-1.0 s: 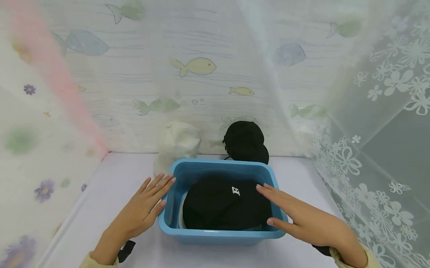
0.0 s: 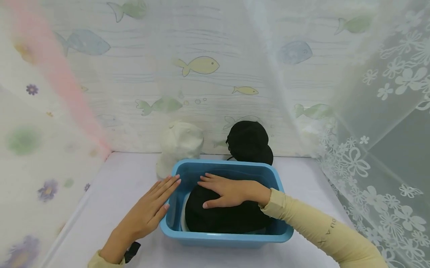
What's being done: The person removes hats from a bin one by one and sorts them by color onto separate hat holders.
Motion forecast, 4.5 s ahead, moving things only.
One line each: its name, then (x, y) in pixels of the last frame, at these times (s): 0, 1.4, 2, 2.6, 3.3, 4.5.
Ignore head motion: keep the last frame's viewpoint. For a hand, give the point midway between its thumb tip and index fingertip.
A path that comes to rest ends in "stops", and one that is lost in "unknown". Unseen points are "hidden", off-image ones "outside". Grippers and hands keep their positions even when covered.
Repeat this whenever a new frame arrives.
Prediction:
black cap with white emblem: (227, 211) (225, 211) (224, 207) (224, 214) (227, 208) (235, 192)
right hand: (199, 194) (196, 200) (201, 193) (201, 206) (210, 195) (240, 160)

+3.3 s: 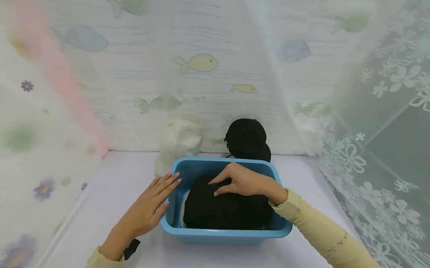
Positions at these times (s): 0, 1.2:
black cap with white emblem: (227, 202) (234, 185)
right hand: (210, 191) (239, 156)

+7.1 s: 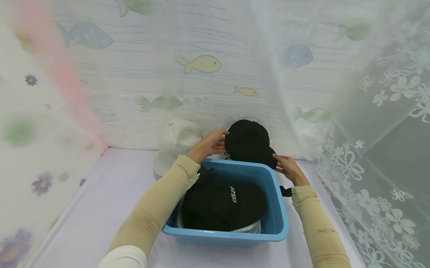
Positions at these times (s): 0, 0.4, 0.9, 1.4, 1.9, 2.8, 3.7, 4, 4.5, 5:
black cap with white lettering: (223, 205) (223, 205) (223, 205) (223, 205) (223, 205) (223, 205) (223, 205) (218, 212) (219, 210) (220, 210)
left hand: (228, 136) (227, 134) (228, 139) (223, 138) (224, 127) (190, 170) (175, 192) stops
right hand: (271, 155) (275, 151) (272, 151) (274, 152) (278, 138) (225, 173) (192, 193) (190, 198) (198, 201) (198, 201)

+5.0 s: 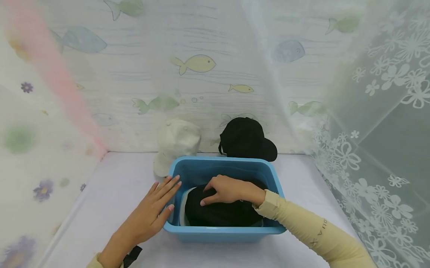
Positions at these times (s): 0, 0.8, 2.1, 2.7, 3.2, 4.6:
black cap with white lettering: (222, 208) (222, 205) (224, 200) (228, 196) (233, 182) (251, 132)
right hand: (200, 201) (208, 197) (218, 186) (227, 178) (235, 164) (258, 113)

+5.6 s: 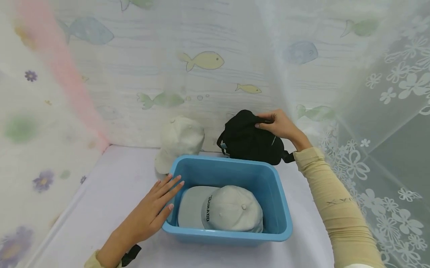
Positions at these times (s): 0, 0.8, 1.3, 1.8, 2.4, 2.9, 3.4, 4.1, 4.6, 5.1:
left hand: (177, 194) (176, 194) (175, 193) (176, 190) (192, 149) (214, 127) (219, 127) (220, 133) (220, 126) (221, 123)
right hand: (253, 122) (250, 128) (249, 127) (259, 127) (274, 144) (277, 145) (281, 146) (279, 146) (282, 142) (281, 141)

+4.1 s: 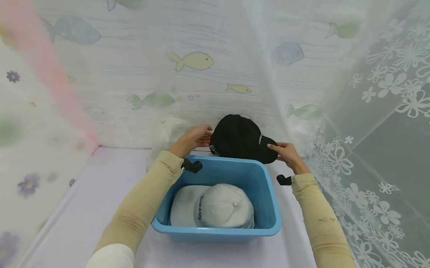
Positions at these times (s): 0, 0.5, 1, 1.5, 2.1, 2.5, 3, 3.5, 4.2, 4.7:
left hand: (212, 133) (212, 126) (212, 123) (218, 127) (220, 129) (219, 131) (218, 136) (217, 137) (211, 132) (222, 128)
right hand: (269, 144) (272, 140) (271, 140) (272, 140) (270, 142) (267, 143) (264, 147) (264, 146) (268, 133) (266, 139)

